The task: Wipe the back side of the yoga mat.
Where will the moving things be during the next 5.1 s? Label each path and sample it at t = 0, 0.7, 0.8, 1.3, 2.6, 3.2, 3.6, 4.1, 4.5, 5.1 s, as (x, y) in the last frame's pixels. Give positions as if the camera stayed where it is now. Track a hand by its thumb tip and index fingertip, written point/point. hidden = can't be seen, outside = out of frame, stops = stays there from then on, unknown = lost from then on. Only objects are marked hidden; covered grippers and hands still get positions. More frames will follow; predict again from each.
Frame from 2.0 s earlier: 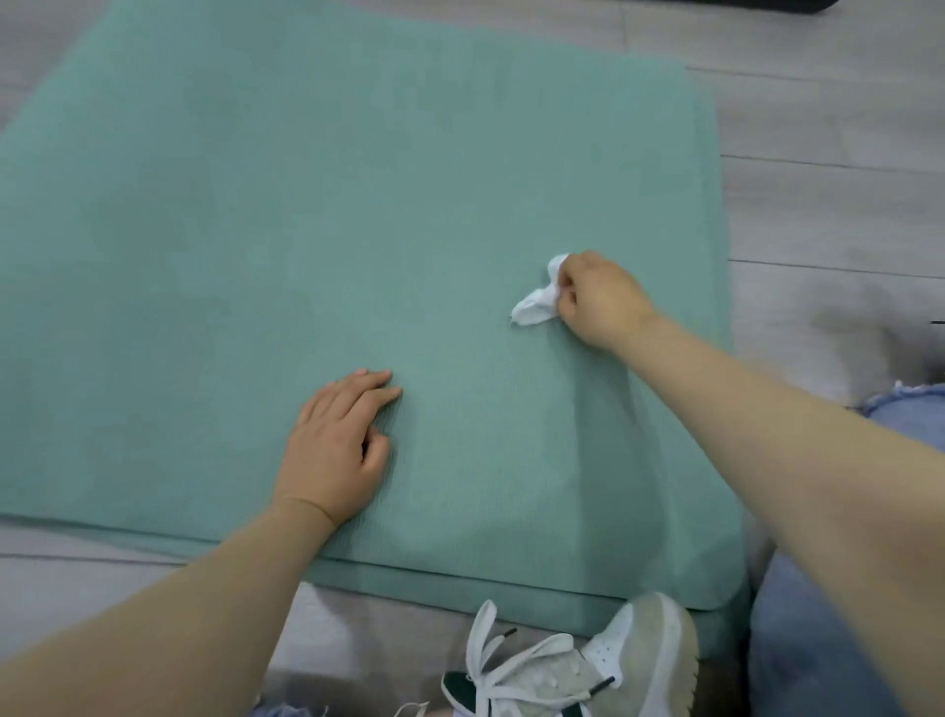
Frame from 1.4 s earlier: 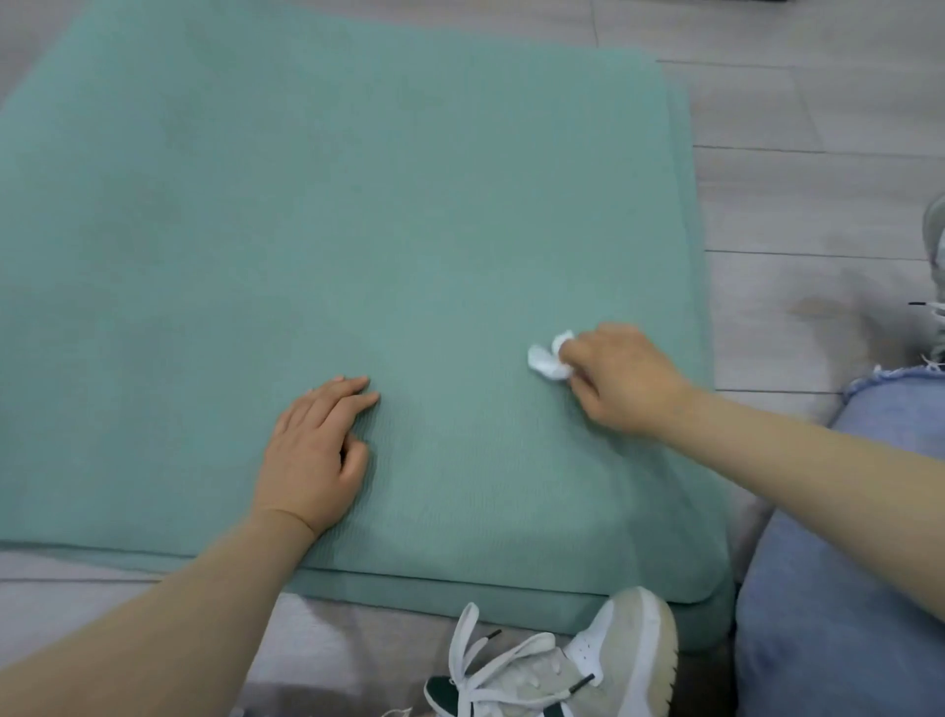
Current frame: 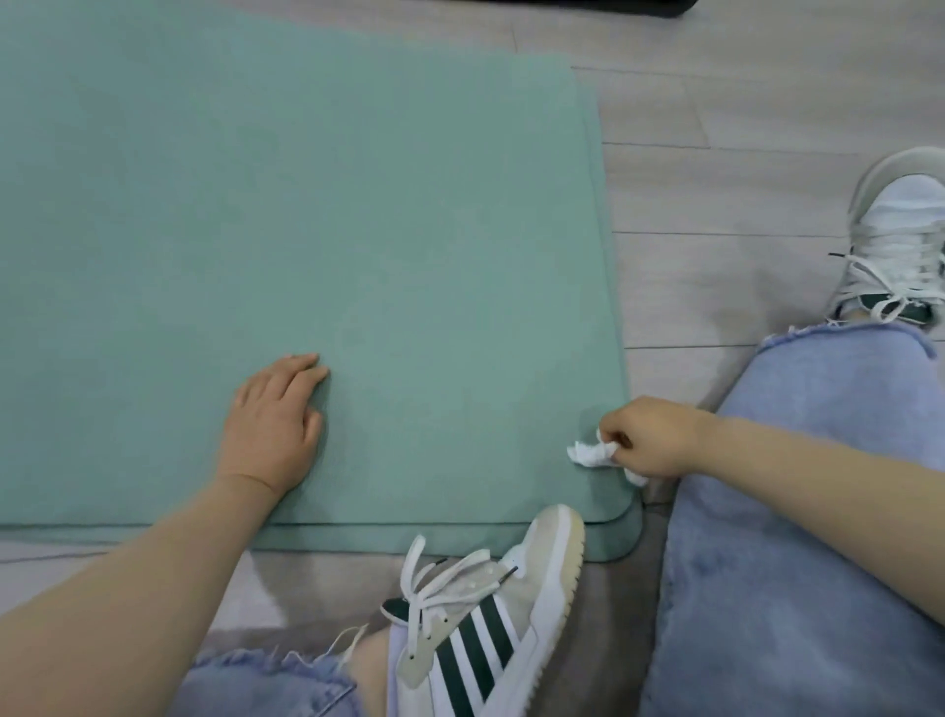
green folded yoga mat: (288, 266) (288, 266) (288, 266) (268, 248) (231, 323) (236, 338) (232, 333) (414, 275) (390, 246) (347, 281)
crumpled white wipe: (602, 455) (610, 439) (613, 430) (656, 345) (585, 557) (577, 476) (587, 428) (612, 491) (637, 555) (648, 591)
left hand: (310, 410)/(317, 380) (345, 559)/(342, 503) (363, 516)/(393, 466) (345, 478)/(365, 392) outside/(184, 690) (550, 627)/(494, 535) (484, 583)/(498, 536) (367, 589)/(413, 555) (19, 617)/(81, 568) (346, 596)/(402, 521)
right hand: (609, 455)/(628, 457) (595, 451)/(595, 441) (608, 442)/(605, 430) (667, 385)/(609, 323) (580, 527)/(586, 544) (578, 453)/(576, 463) (581, 408)/(585, 408) unknown

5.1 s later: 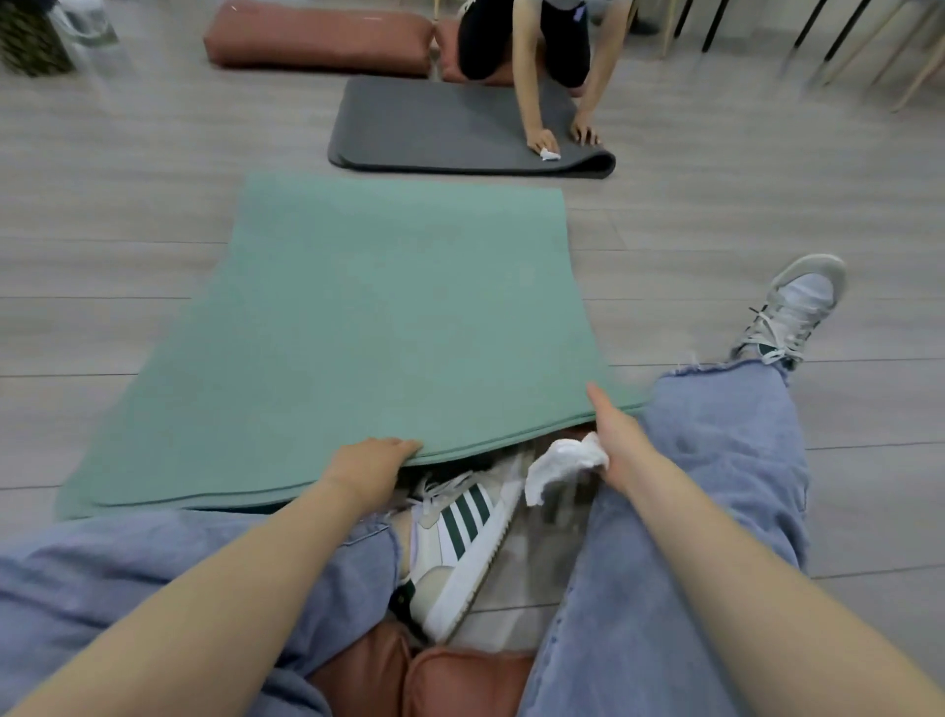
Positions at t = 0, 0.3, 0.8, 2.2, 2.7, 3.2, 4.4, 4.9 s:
crumpled white wipe: (564, 463) (601, 487) (548, 379) (509, 325) (561, 361) (562, 378) (576, 353) (385, 403)
left hand: (388, 472)/(420, 439) (358, 471)/(378, 458) (333, 442)/(353, 435) (322, 398)/(323, 380) (318, 398)/(322, 383) (313, 405)/(321, 385) (332, 444)/(312, 389) (331, 446)/(312, 391)
right hand: (581, 385)/(572, 404) (579, 438)/(574, 443) (554, 300)/(553, 331) (511, 330)/(518, 330) (563, 359)/(575, 363) (563, 379)/(571, 382) (582, 366)/(588, 361) (387, 402)/(395, 407)

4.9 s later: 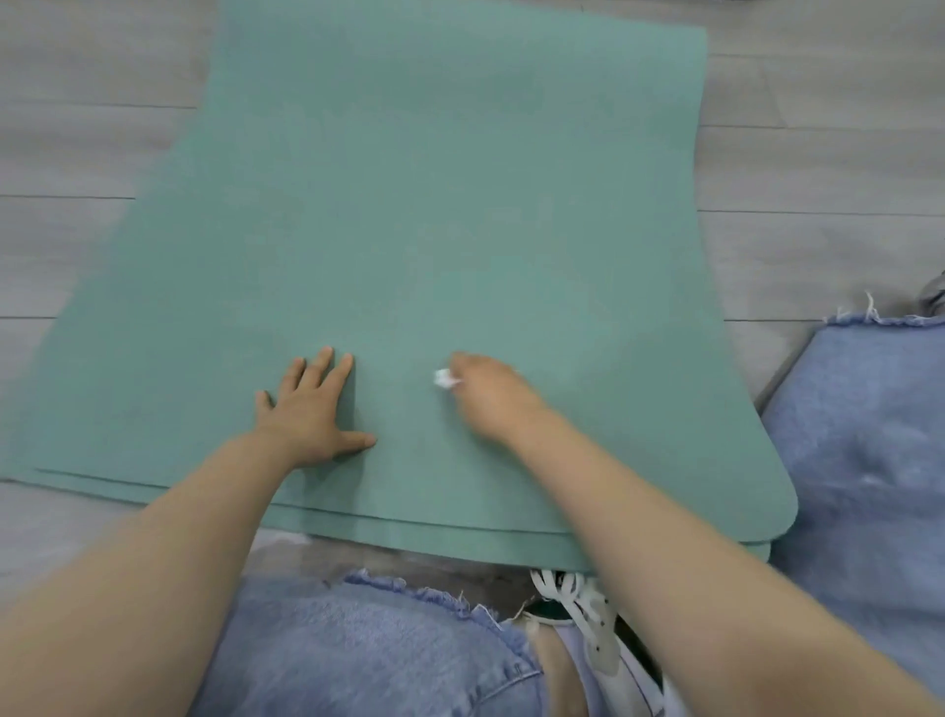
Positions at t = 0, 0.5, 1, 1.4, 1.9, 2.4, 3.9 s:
crumpled white wipe: (446, 378) (354, 414) (513, 389) (655, 420) (460, 472) (384, 496) (744, 444)
left hand: (374, 434)/(343, 351) (367, 429)/(346, 351) (360, 445)/(347, 352) (348, 452)/(348, 355) (348, 449)/(345, 354) (348, 450)/(344, 353) (421, 432)/(423, 366)
right hand: (450, 380)/(459, 382) (358, 428)/(368, 421) (523, 401)/(520, 399) (664, 428)/(673, 422) (472, 475)/(476, 465) (399, 505)/(404, 500) (746, 437)/(753, 444)

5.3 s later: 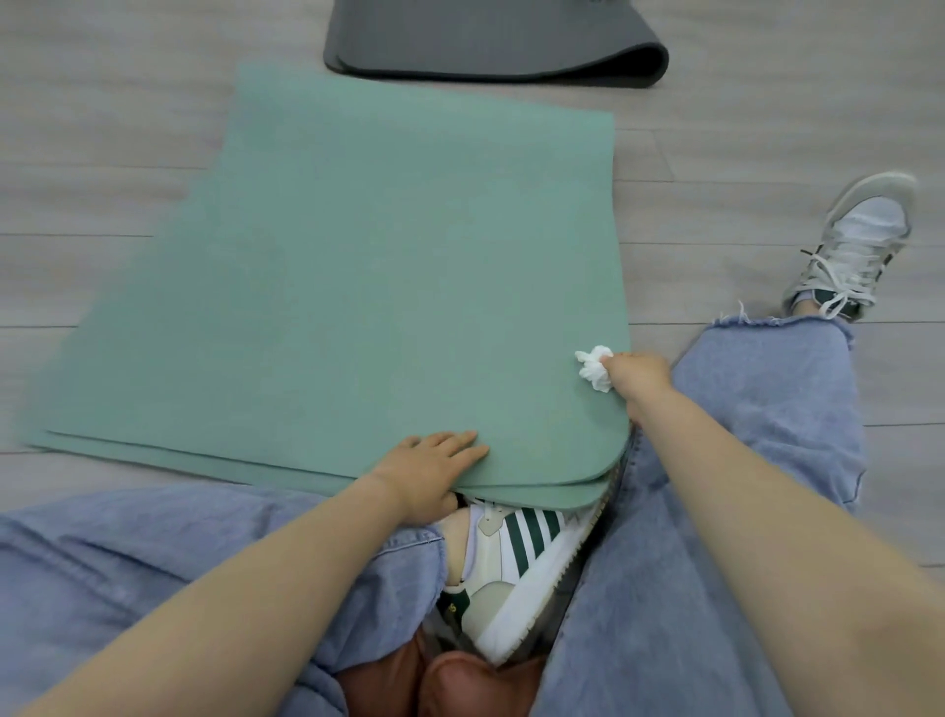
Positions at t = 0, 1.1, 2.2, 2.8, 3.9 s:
green folded yoga mat: (391, 273) (377, 281) (365, 271) (408, 269) (382, 265)
crumpled white wipe: (595, 368) (554, 394) (543, 344) (526, 415) (432, 299)
left hand: (456, 491)/(486, 440) (163, 410)/(193, 406) (436, 464)/(438, 400) (350, 449)/(398, 415) (300, 362)/(296, 335)
right hand: (603, 358)/(603, 368) (561, 390)/(555, 392) (551, 340)/(557, 348) (534, 416)/(531, 411) (442, 299)/(440, 298)

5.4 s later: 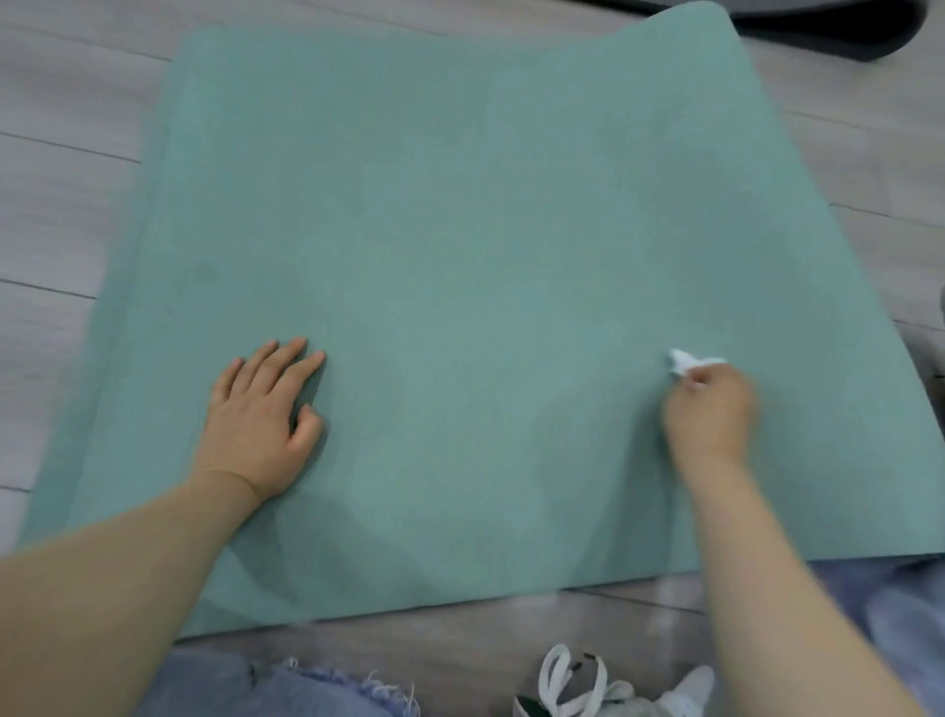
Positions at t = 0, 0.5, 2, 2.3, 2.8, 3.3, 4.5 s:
crumpled white wipe: (691, 365) (670, 390) (707, 518) (461, 594) (534, 300) (547, 358) (580, 477)
left hand: (305, 408)/(312, 360) (304, 410)/(311, 360) (303, 413)/(311, 361) (304, 412)/(311, 362) (306, 413)/(313, 364) (494, 517)/(502, 460) (441, 585)/(458, 498)
right hand: (688, 381)/(684, 383) (665, 409)/(662, 411) (724, 541)/(718, 538) (480, 611)/(476, 585) (539, 297)/(557, 289) (572, 364)/(563, 363) (594, 460)/(584, 457)

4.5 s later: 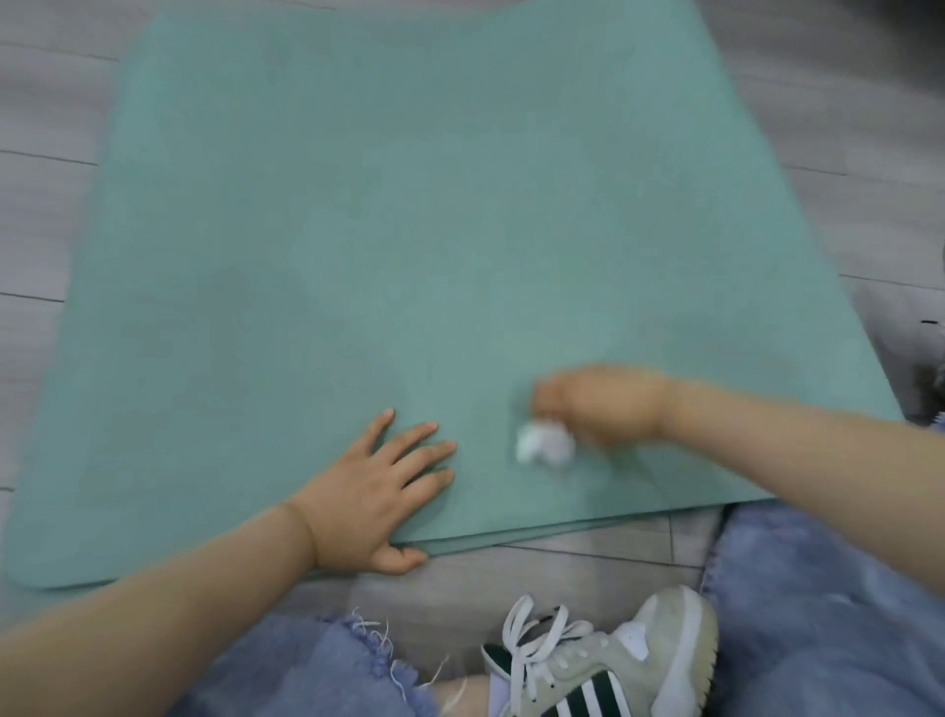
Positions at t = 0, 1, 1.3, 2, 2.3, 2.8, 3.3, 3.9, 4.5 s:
green folded yoga mat: (428, 266) (392, 236) (383, 229) (379, 241) (396, 237) stops
crumpled white wipe: (545, 442) (440, 429) (490, 337) (565, 310) (570, 269) (556, 286) (718, 267) (635, 293) (502, 342)
left hand: (417, 551)/(431, 470) (229, 458)/(313, 436) (311, 466)/(318, 430) (481, 409)/(492, 369) (495, 409)/(502, 369) (492, 403)/(501, 368) (489, 405)/(500, 368) (490, 404)/(501, 370) (485, 406)/(495, 374)
right hand: (557, 424)/(549, 423) (478, 441)/(461, 441) (492, 341)/(498, 349) (589, 325)/(584, 313) (577, 273)/(578, 271) (577, 290)/(568, 291) (722, 281)/(723, 274) (632, 308)/(638, 301) (511, 344)/(514, 337)

